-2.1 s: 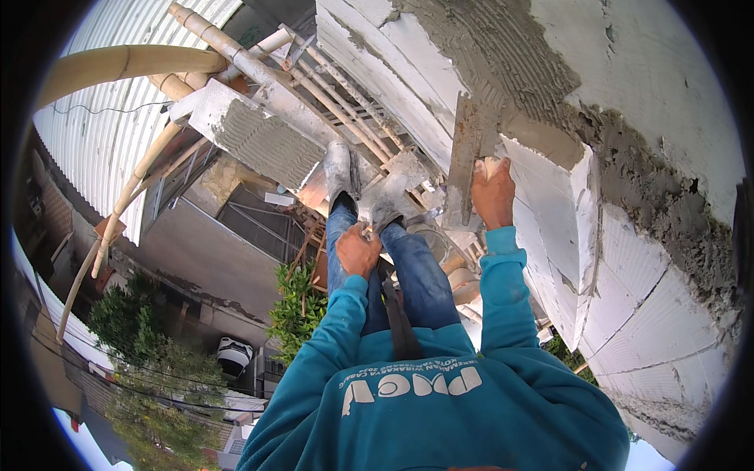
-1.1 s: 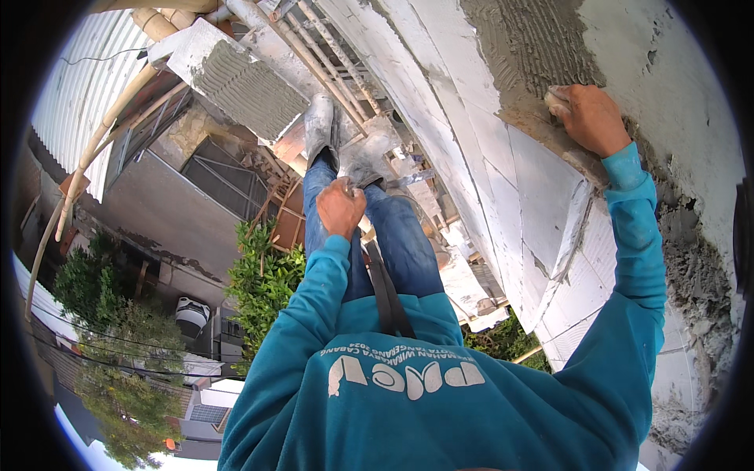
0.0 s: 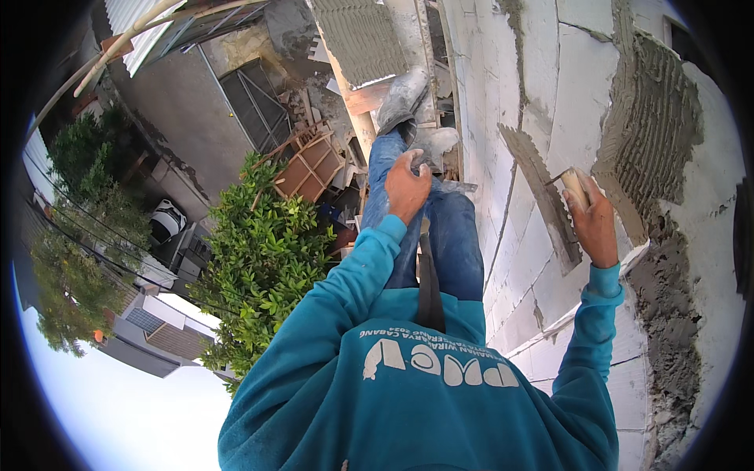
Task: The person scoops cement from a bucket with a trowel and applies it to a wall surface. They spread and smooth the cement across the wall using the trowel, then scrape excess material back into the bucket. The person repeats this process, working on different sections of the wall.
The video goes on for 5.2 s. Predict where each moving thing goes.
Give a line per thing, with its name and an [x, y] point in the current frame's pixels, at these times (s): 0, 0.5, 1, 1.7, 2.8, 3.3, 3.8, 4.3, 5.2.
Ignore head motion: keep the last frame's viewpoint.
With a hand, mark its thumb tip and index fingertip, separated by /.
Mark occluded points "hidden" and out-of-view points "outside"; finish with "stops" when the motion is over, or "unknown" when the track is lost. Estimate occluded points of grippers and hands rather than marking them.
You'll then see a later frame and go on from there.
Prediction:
notched steel trowel with wooden handle: [550, 198] [451, 249] [420, 222] hidden hidden hidden hidden hidden hidden
white concrete block with mortar: [359, 38] [359, 38] [359, 38] [359, 38] [364, 41] [368, 35] [369, 29] [373, 21] [616, 99]
left hand: [425, 167]/[419, 154] [509, 304]/[540, 277] [509, 279]/[534, 255] [442, 187]/[457, 160] [326, 20]/[319, 26] [351, 14]/[337, 21] outside outside unknown
right hand: [570, 195]/[575, 174] [455, 251]/[467, 251] [415, 235]/[426, 235] [459, 185]/[462, 181] [418, 68]/[414, 58] [410, 76]/[401, 76] [409, 73]/[395, 70] [423, 80]/[410, 75] [586, 211]/[581, 188]

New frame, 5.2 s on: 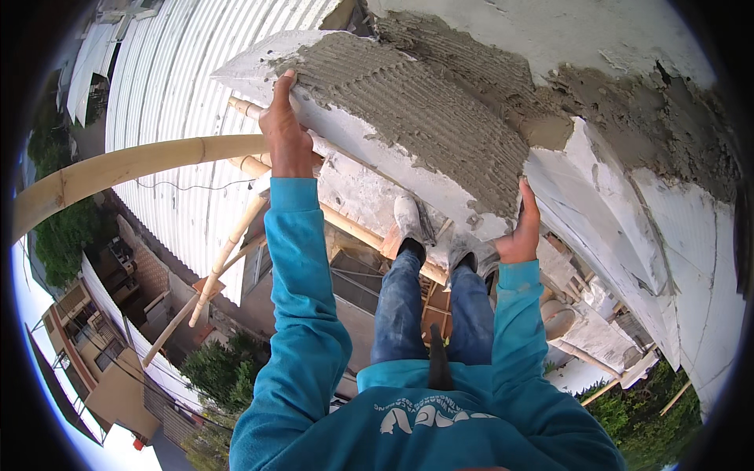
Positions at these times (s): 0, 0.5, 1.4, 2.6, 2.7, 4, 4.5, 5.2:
white concrete block with mortar: [389, 124] [451, 101] [476, 39] [407, 70] [415, 70] [440, 59] stops
left hand: [289, 74]/[287, 80] [317, 26]/[312, 43] [395, 28]/[323, 40] [334, 82]/[351, 86] [345, 70]/[358, 82] [369, 260]/[370, 262] [335, 235]/[335, 230] [231, 325]/[240, 296]
right hand: [521, 183]/[509, 170] [538, 156]/[522, 143] [543, 133]/[519, 136] [559, 287]/[552, 280] [563, 294]/[556, 287] [554, 262]/[558, 249] [539, 301]/[538, 296] [394, 402]/[405, 381]

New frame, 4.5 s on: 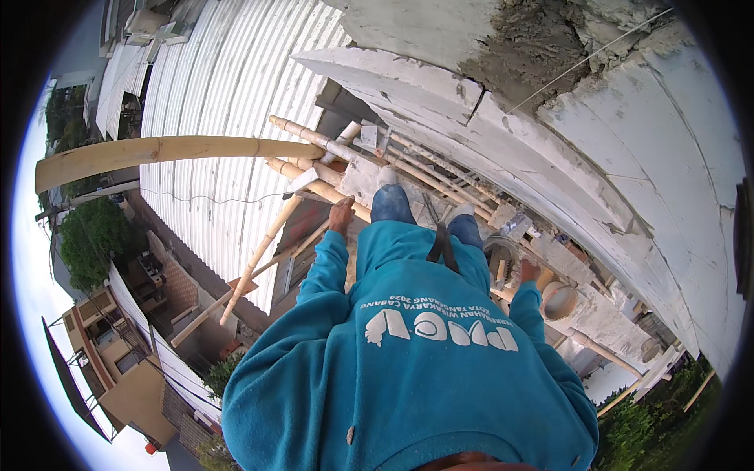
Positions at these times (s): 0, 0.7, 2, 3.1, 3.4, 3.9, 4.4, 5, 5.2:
notched steel trowel with wooden handle: hidden [501, 271] [501, 271] [501, 271] [501, 271] [487, 260] [473, 249] [461, 243] [461, 243]
hammer with red-flecked metal handle: hidden hidden hidden hidden hidden hidden [465, 315] [459, 291] [475, 282]
grey mortar bucket: [501, 258] [501, 258] [501, 258] [501, 258] [501, 258] [487, 248] [474, 239] [463, 233] [463, 233]
left hand: [353, 196]/[353, 197] [280, 227]/[288, 215] [234, 206]/[242, 202] [400, 179]/[404, 173] [483, 241]/[486, 230] [497, 250]/[503, 245] [462, 229]/[460, 226] [412, 194]/[417, 188] [382, 157]/[383, 150]
right hand: [523, 258]/[522, 256] [387, 304]/[398, 292] [321, 311]/[327, 302] [451, 272]/[454, 278] [467, 274]/[470, 280] [475, 271]/[475, 278] [451, 309]/[440, 312] [443, 300]/[434, 297] [439, 285]/[434, 280]

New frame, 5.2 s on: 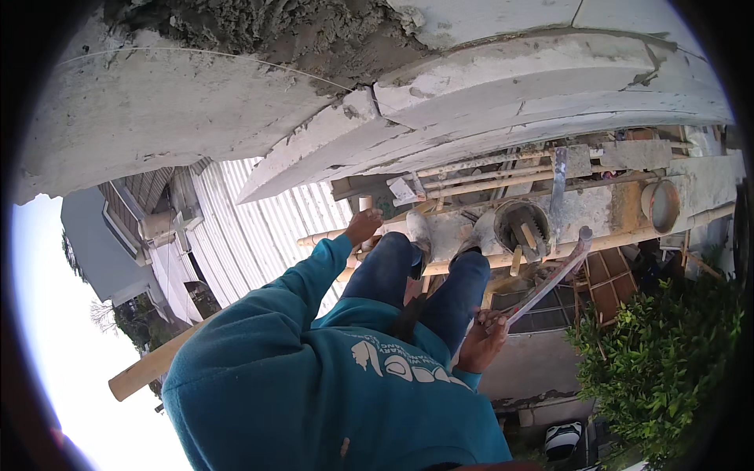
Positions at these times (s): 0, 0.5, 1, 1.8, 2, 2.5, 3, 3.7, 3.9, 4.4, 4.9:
white concrete block with mortar: [320, 147] [320, 147] [305, 159] [305, 160] [305, 157] [316, 154] [315, 152] [312, 153] [308, 152] [311, 150] [322, 157]
hammer with red-flecked metal handle: [544, 286] [504, 234] [409, 238] [354, 175] [356, 181] [378, 181] [361, 188] [375, 184] [364, 199] [365, 184] [380, 232]
left hand: [382, 221]/[381, 213] [278, 180]/[293, 187] [280, 168]/[290, 165] [283, 164]/[291, 164] [284, 164]/[293, 165] [297, 154]/[311, 153] [294, 155]/[308, 151] [298, 161]/[308, 154] [302, 161]/[305, 153] [299, 159]/[308, 152] [313, 157]/[317, 152]
right hand: [504, 319]/[496, 316] [488, 289]/[502, 268] [425, 275]/[448, 259] [371, 187]/[382, 159] [372, 195]/[386, 166] [401, 209]/[411, 184] [385, 213]/[396, 190] [398, 202]/[410, 183] [389, 222]/[399, 203] [386, 207]/[402, 190] [378, 233]/[375, 237]

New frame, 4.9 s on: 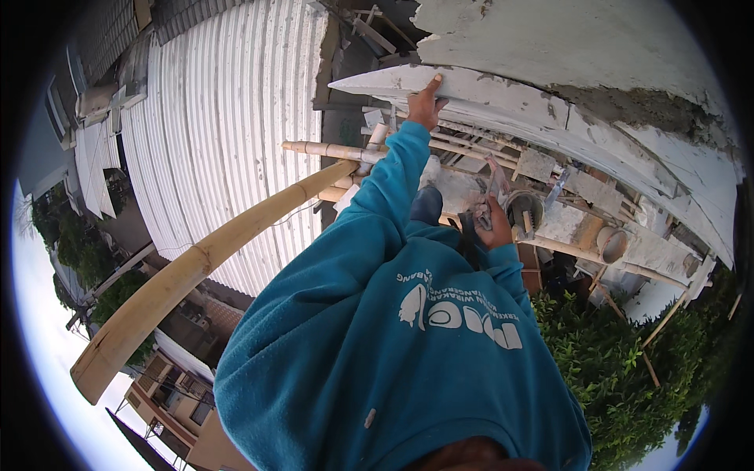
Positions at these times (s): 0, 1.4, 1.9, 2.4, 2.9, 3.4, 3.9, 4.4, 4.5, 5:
white concrete block with mortar: [459, 97] [460, 99] [462, 104] [459, 105] [457, 101] [458, 96] [457, 120] [435, 168] [427, 181] [388, 227]
hammer with red-flecked metal handle: [494, 194] [504, 189] [519, 177] [518, 176] [520, 173] [523, 167] [508, 145] [516, 171] [511, 182] [449, 204]
left hand: [440, 87]/[433, 80] [410, 66]/[411, 85] [407, 80]/[414, 89] [415, 85]/[414, 90] [404, 74]/[415, 81] [385, 71]/[391, 73] [377, 105]/[386, 102] [405, 200]/[405, 194] [399, 226]/[401, 218] [368, 253]/[368, 250]
right hand: [491, 194]/[484, 196] [504, 199]/[499, 204] [516, 194]/[508, 196] [512, 193]/[506, 196] [516, 184]/[511, 188] [519, 170]/[515, 169] [515, 138]/[511, 130] [518, 162]/[514, 155] [513, 173]/[509, 166] [453, 191]/[441, 191]

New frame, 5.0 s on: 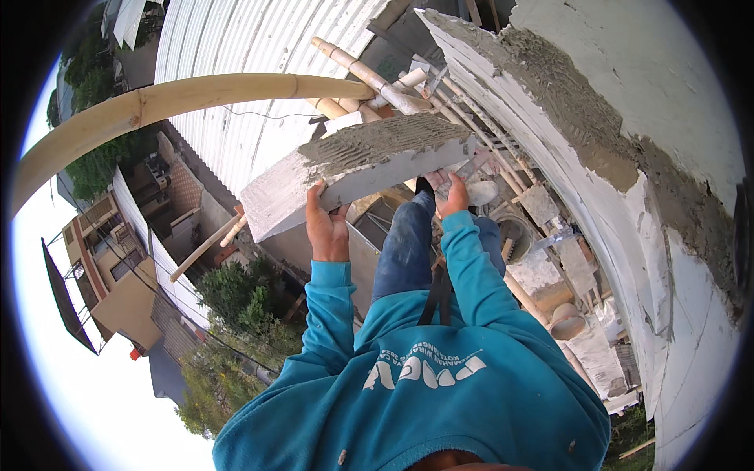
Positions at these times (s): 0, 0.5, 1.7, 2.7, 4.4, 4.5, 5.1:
white concrete block with mortar: [359, 167] [350, 133] [357, 128] [371, 166] [374, 167] [376, 168] [379, 159]
hammer with red-flecked metal handle: [441, 183] [481, 179] [432, 144] [429, 121] [425, 158] [427, 159] [467, 176]
left hand: [316, 184]/[319, 181] [359, 142]/[347, 143] [363, 135]/[351, 137] [403, 173]/[390, 173] [411, 176]/[398, 179] [412, 177]/[398, 179] [403, 181]/[393, 180]
right hand: [453, 171]/[440, 164] [468, 195]/[473, 194] [435, 175]/[443, 165] [417, 143]/[423, 137] [439, 179]/[444, 171] [441, 183]/[446, 176] [456, 192]/[465, 199]

